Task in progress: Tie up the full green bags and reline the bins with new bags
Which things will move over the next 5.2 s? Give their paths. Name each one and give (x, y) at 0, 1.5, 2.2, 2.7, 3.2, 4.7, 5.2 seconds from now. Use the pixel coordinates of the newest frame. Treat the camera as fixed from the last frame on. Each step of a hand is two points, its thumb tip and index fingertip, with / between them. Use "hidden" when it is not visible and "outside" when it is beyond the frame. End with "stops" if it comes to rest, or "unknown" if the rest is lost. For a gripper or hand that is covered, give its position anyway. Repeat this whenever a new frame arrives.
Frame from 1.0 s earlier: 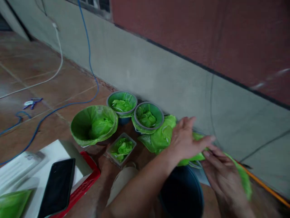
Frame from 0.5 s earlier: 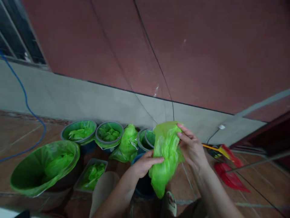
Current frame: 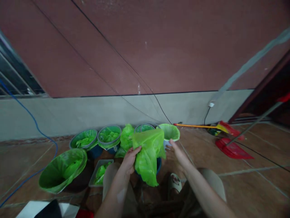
green plastic bin liner: (148, 153) hidden (155, 157) (177, 164) (177, 160) (159, 150) (166, 157)

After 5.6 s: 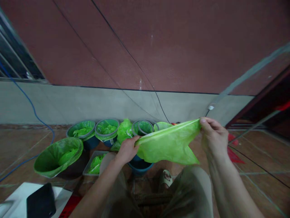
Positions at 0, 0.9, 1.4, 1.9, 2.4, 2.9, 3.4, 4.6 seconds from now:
green plastic bin liner: (169, 144) (165, 147) (164, 156) (167, 122) (118, 174) (110, 183) (113, 189) (117, 171)
left hand: (139, 145)/(143, 140) (132, 139)/(133, 136) (137, 149)/(132, 152) (111, 125)/(111, 122) (93, 140)/(93, 137) (93, 184)/(93, 181) (83, 187)/(83, 183) (80, 163)/(79, 156)

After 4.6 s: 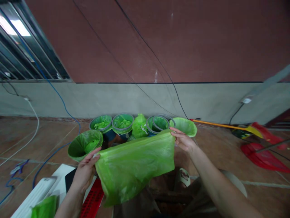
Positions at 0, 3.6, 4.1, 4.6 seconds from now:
green plastic bin liner: (135, 165) (161, 149) stops
left hand: (103, 155)/(101, 147) (153, 148)/(155, 149) (148, 141)/(150, 143) (159, 147)/(159, 147)
right hand: (170, 134)/(169, 128) (168, 152)/(167, 152) (179, 159)/(179, 157) unknown

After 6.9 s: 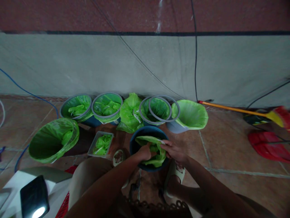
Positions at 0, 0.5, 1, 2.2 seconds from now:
green plastic bin liner: (155, 151) (163, 146) (154, 153) (152, 148)
left hand: (156, 153)/(153, 145) (140, 144)/(143, 139) (138, 151)/(133, 148) (138, 136)/(138, 132)
right hand: (158, 145)/(160, 149) (190, 146)/(187, 145) (171, 148)/(172, 143) (167, 145)/(166, 139)

